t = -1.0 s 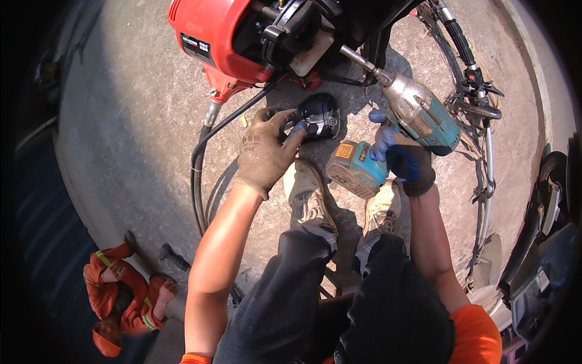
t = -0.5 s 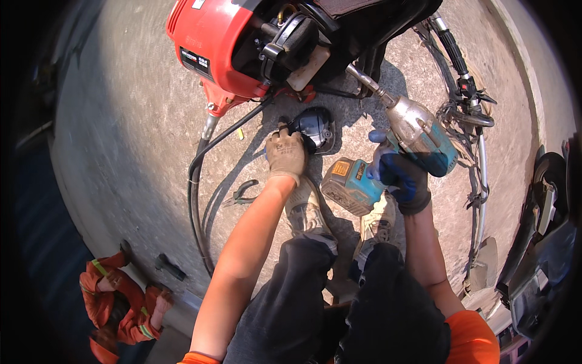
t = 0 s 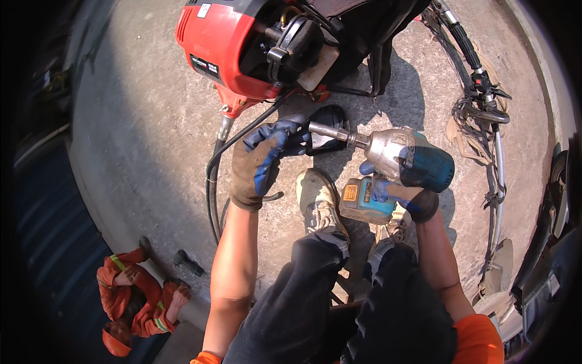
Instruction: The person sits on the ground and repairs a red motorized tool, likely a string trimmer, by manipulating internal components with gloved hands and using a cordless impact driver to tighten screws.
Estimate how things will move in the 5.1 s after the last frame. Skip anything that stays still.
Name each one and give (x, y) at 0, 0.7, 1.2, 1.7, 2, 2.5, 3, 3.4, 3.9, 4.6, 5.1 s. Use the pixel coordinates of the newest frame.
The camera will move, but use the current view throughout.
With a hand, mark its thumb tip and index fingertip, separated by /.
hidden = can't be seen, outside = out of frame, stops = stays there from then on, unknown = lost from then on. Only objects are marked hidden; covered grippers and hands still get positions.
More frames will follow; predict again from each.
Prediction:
teal cordless impact driver: (400, 164) (388, 169) (389, 167) (388, 160) (390, 145) (388, 127) (369, 122) (362, 117) (369, 117) (387, 121) (399, 123)
left hand: (277, 131)/(292, 125) (277, 140)/(283, 127) (285, 148)/(284, 127) (299, 149)/(277, 107) (305, 134)/(285, 97) (254, 75)/(227, 38) (261, 50)/outside (262, 49)/(233, 0) (268, 61)/outside (284, 74)/outside (296, 68)/outside
right hand: (380, 189)/(378, 155) (367, 196)/(366, 170) (364, 190)/(362, 167) (364, 183)/(359, 155) (379, 174)/(358, 153) (379, 151)/(345, 137) (351, 139)/(336, 121) (340, 137)/(325, 116) (347, 141)/(343, 121) (358, 133)/(349, 121) (366, 135)/(362, 120)

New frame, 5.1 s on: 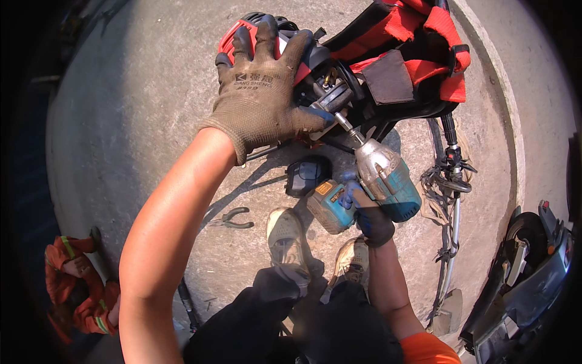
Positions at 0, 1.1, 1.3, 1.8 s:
teal cordless impact driver: (380, 184) (366, 177) (364, 175) (360, 177)
right hand: (350, 189)/(349, 176) (347, 191)/(342, 173) (342, 187)/(334, 173) (342, 185)/(326, 175)

